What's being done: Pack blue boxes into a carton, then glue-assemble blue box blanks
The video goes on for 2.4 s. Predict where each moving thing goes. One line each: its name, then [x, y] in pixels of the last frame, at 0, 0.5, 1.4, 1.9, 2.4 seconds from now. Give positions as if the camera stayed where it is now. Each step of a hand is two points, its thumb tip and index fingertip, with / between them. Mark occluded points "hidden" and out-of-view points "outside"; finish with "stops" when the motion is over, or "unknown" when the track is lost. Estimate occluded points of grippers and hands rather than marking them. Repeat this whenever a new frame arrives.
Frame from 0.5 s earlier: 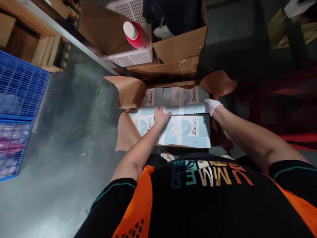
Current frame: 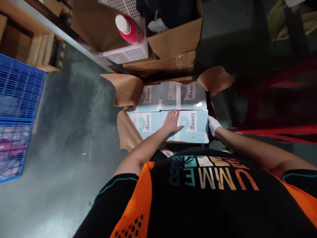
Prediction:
banded bundle of light blue box blanks: [185, 126] [185, 128] [199, 129] [195, 83] [208, 88]
left hand: [182, 126]/[179, 112] [185, 125]/[181, 113] [183, 143]/[188, 123] [169, 117]/[185, 119] [143, 112]/[168, 93]

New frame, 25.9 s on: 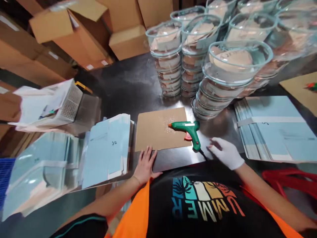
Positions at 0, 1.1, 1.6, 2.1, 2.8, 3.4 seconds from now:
stack of light blue box blanks: [106, 151] [100, 162] [88, 162] [74, 179] [88, 208] [88, 208]
left hand: [159, 171]/[157, 151] [139, 124]/[139, 121] [125, 125]/[121, 123] [127, 137]/[124, 133] [141, 154]/[139, 144] [145, 154]/[146, 144]
right hand: [207, 148]/[207, 146] [189, 137]/[190, 134] [189, 138]/[192, 136] [196, 134]/[195, 130] [263, 141]/[259, 133] [265, 135]/[264, 129]

